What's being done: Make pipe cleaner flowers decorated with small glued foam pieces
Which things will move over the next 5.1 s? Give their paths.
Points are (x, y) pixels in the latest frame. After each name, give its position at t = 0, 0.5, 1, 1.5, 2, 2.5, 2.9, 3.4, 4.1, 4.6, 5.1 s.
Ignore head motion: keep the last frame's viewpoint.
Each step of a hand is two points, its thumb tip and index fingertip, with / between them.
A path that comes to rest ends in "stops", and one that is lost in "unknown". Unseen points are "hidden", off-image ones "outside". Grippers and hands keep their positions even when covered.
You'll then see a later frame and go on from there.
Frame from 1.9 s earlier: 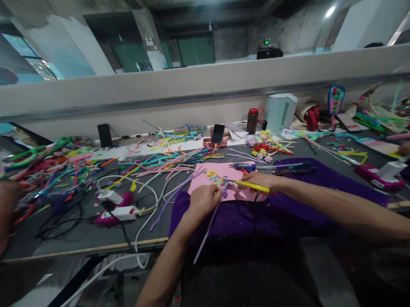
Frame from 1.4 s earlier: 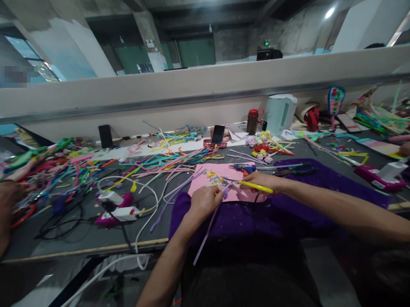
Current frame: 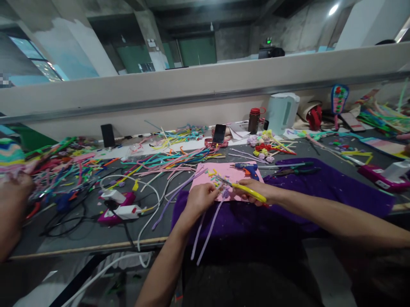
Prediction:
yellow-handled scissors: (241, 188) (246, 181) (241, 190) (243, 184) (241, 184) (249, 189) (239, 192) (240, 184) (245, 183) (244, 192) (239, 191)
lavender pipe cleaner: (201, 222) (200, 219) (209, 219) (206, 215) (206, 216) (204, 208) (209, 212) (209, 207) (205, 210) (203, 205) (209, 205)
left hand: (220, 190)/(216, 197) (213, 186)/(212, 193) (219, 184)/(219, 190) (221, 189)/(218, 195) (219, 191)/(217, 197) (213, 183)/(213, 189) (220, 185)/(220, 190) (220, 189)/(218, 196) (216, 191)/(215, 197) (214, 183)/(214, 189) (221, 185)/(220, 190)
right hand: (233, 191)/(235, 193) (239, 184)/(245, 190) (232, 193)/(235, 196) (234, 187)/(239, 190) (235, 187)/(236, 191) (240, 191)/(243, 194) (231, 194)/(234, 195) (234, 188)/(237, 191) (237, 184)/(242, 189) (235, 197)/(239, 199) (229, 194)/(231, 195)

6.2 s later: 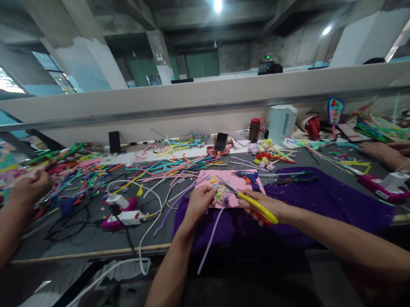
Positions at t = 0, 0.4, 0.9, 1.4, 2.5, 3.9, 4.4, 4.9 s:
yellow-handled scissors: (248, 199) (242, 199) (241, 193) (248, 189) (241, 194) (243, 204) (242, 201) (244, 200)
lavender pipe cleaner: (209, 203) (215, 200) (219, 196) (212, 194) (220, 194) (221, 193) (222, 195) (224, 196)
left hand: (217, 190)/(216, 196) (222, 191)/(221, 197) (221, 195)/(218, 203) (214, 193)/(213, 199) (223, 194)/(220, 202) (222, 192)/(222, 194) (223, 195)/(222, 199) (223, 197)/(224, 202)
right hand: (239, 202)/(242, 203) (234, 202)/(235, 203) (236, 198)/(236, 200) (239, 191)/(244, 196) (235, 196)/(236, 202) (235, 210)/(236, 207) (234, 204)/(234, 205) (236, 203)/(238, 204)

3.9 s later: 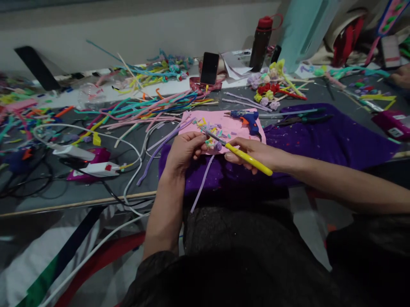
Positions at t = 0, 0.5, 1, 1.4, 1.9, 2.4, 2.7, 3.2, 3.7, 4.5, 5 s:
yellow-handled scissors: (236, 151) (233, 147) (237, 145) (245, 142) (248, 138) (249, 139) (246, 140) (233, 144) (230, 145) (237, 138) (242, 148)
purple pipe cleaner: (160, 145) (160, 145) (160, 145) (160, 145) (152, 152) (165, 145) (173, 147) (193, 167) (194, 172) (192, 174) (186, 174)
left hand: (208, 137)/(209, 140) (209, 141)/(209, 146) (210, 144)/(212, 149) (204, 136)/(207, 135) (176, 132)/(177, 131) (170, 124)/(171, 125) (178, 120)/(180, 118) (202, 140)/(204, 134) (207, 145)/(209, 141) (205, 148)/(203, 155) (198, 145)/(200, 150)
right hand: (225, 158)/(227, 154) (224, 151)/(224, 152) (226, 149)/(229, 150) (237, 147)/(240, 149) (242, 144)/(243, 146) (241, 145)/(242, 148) (236, 145)/(236, 145) (223, 149)/(223, 147) (222, 148)/(222, 147) (225, 141)/(227, 147) (231, 154)/(232, 152)

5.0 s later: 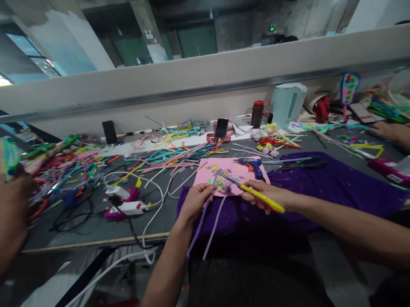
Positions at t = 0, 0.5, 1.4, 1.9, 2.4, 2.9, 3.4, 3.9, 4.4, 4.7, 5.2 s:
yellow-handled scissors: (250, 191) (245, 193) (245, 184) (247, 184) (251, 183) (248, 198) (246, 197) (247, 185) (250, 197) (246, 196) (247, 188)
purple pipe cleaner: (204, 214) (208, 216) (208, 214) (209, 213) (208, 213) (210, 218) (211, 215) (210, 212) (214, 213) (214, 216) (216, 209)
left hand: (216, 187)/(216, 191) (222, 186)/(222, 191) (222, 190)/(220, 195) (223, 189)/(221, 195) (220, 189)/(219, 194) (222, 186)/(222, 190) (223, 188)/(223, 192) (222, 190)/(220, 196) (223, 185)/(222, 191) (224, 186)/(222, 191) (223, 190)/(220, 196)
right hand: (242, 196)/(243, 194) (235, 197)/(236, 196) (238, 187)/(239, 191) (239, 185)/(239, 190) (242, 185)/(244, 188) (239, 204)/(238, 198) (237, 200)/(236, 199) (236, 186)/(239, 192) (240, 203)/(241, 199) (238, 199)/(238, 198) (241, 188)/(239, 190)

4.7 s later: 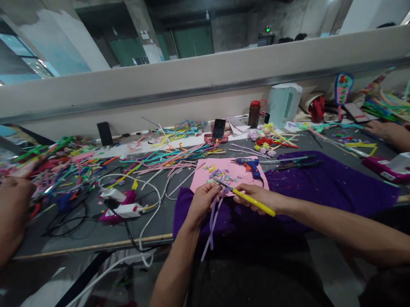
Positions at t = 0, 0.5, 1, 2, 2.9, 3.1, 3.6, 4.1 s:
yellow-handled scissors: (243, 196) (245, 188) (249, 185) (243, 189) (243, 194) (244, 188) (249, 189) (242, 198)
purple pipe cleaner: (212, 217) (214, 210) (212, 209) (218, 205) (219, 203) (218, 197) (214, 193) (218, 195)
right hand: (235, 200)/(236, 198) (239, 188)/(237, 191) (240, 189)/(243, 191) (235, 191)/(235, 194) (236, 196)/(236, 197) (238, 188)/(236, 190) (239, 192)/(241, 194) (231, 200)/(232, 199)

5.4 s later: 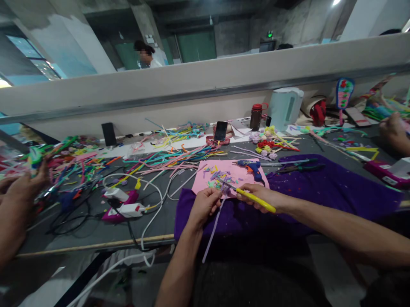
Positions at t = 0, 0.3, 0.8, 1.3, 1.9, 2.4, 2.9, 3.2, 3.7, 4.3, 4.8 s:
yellow-handled scissors: (247, 194) (246, 195) (250, 205) (244, 201) (246, 198) (254, 199) (261, 194) (262, 194) (258, 195) (251, 199) (246, 198)
lavender pipe cleaner: (186, 182) (186, 182) (186, 182) (186, 182) (186, 182) (186, 182) (186, 182) (193, 171) (189, 173) (206, 217) (213, 219)
left hand: (222, 191)/(220, 199) (223, 192)/(220, 198) (218, 189)/(217, 197) (221, 190)/(220, 197) (220, 190)/(220, 197) (201, 171)/(203, 170) (191, 178)/(192, 178) (190, 173)/(190, 173) (191, 168)/(192, 167) (218, 193)/(214, 199) (223, 198)/(222, 203)
right hand: (240, 195)/(238, 197) (240, 196)/(238, 198) (241, 212)/(241, 206) (236, 204)/(237, 205) (241, 201)/(240, 204) (248, 205)/(250, 203) (255, 201)/(256, 199) (255, 200)/(258, 199) (250, 200)/(249, 197) (244, 207)/(239, 196) (236, 204)/(237, 200)

